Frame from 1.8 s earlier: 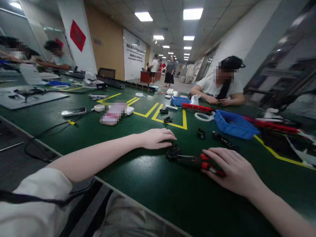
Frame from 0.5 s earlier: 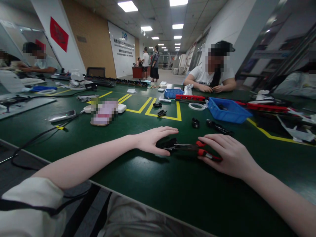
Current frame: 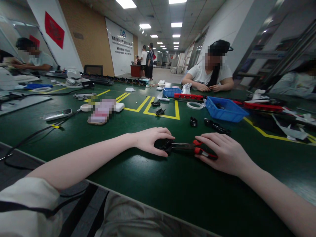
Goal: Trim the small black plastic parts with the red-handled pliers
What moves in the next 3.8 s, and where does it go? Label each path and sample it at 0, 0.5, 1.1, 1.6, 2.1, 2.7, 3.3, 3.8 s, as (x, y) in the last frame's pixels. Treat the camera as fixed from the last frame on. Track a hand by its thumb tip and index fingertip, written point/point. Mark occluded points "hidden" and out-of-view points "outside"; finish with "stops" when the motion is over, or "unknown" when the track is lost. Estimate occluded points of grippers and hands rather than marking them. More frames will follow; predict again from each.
right hand: (199, 152)/(195, 139) (195, 154)/(194, 140) (196, 156)/(193, 143) (196, 157)/(193, 146) stops

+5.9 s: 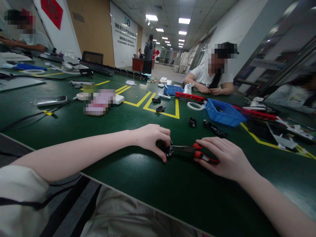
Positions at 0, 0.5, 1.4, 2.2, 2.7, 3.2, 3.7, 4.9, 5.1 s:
left hand: (164, 163)/(166, 148) (167, 161)/(174, 143) (166, 162)/(176, 142) (166, 161)/(176, 141) (167, 160)/(177, 141) (167, 161)/(174, 143) (164, 167)/(173, 143) (166, 157)/(160, 144) (166, 157)/(160, 144)
right hand: (199, 156)/(197, 142) (194, 158)/(193, 143) (193, 157)/(192, 143) (192, 158)/(190, 147) (193, 157)/(191, 147) (191, 159)/(189, 147) (197, 156)/(195, 141) (195, 159)/(195, 147) (194, 160)/(195, 148)

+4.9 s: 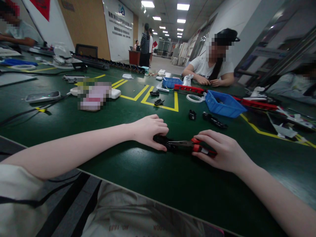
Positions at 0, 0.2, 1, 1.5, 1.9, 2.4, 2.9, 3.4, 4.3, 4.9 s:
left hand: (165, 150)/(159, 137) (165, 150)/(159, 137) (165, 146)/(166, 142) (166, 146)/(165, 143) (166, 146)/(167, 143) (166, 145)/(170, 142) (166, 146)/(168, 142) stops

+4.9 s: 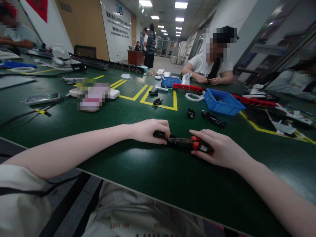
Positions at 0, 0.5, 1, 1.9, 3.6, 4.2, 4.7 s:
right hand: (194, 150)/(190, 133) (193, 148)/(193, 138) (195, 143)/(193, 136) stops

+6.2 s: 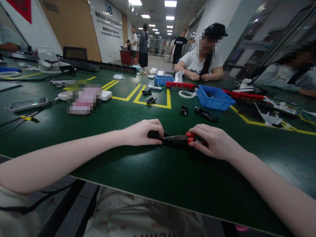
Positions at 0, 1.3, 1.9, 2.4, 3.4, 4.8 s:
small black plastic part: (158, 136) (162, 135) (161, 134) (164, 133) (165, 135) (163, 136)
left hand: (160, 143)/(161, 139) (161, 140)/(161, 137) (162, 138)/(162, 137) (162, 135)/(161, 134) (162, 135)/(161, 135) (165, 144)/(164, 138)

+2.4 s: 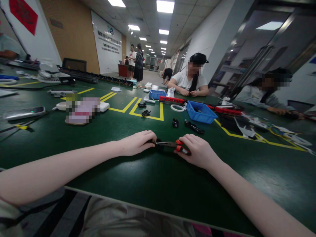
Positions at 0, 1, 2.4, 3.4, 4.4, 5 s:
left hand: (154, 145)/(154, 145) (155, 145)/(154, 145) (157, 153)/(156, 148) (158, 153)/(156, 147) (157, 151)/(156, 149) (152, 151)/(153, 151)

